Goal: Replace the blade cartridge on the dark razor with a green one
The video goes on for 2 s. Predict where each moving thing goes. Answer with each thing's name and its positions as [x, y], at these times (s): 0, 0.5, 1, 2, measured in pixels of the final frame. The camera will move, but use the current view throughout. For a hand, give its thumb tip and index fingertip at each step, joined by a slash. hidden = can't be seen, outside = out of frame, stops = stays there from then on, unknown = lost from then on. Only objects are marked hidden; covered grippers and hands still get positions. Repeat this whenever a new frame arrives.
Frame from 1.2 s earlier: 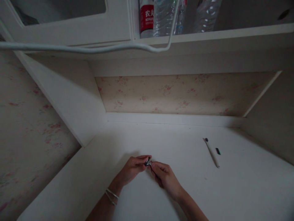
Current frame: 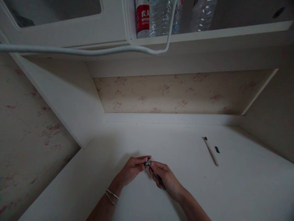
dark razor with green cartridge: [154, 173] [154, 173] [155, 165] [170, 170]
left hand: [145, 166]/[149, 160] [144, 166]/[148, 157] [142, 161]/[145, 154] [152, 165]/[152, 156]
right hand: [151, 162]/[151, 174] [152, 162]/[150, 174] [149, 165]/[147, 164] [168, 166]/[166, 163]

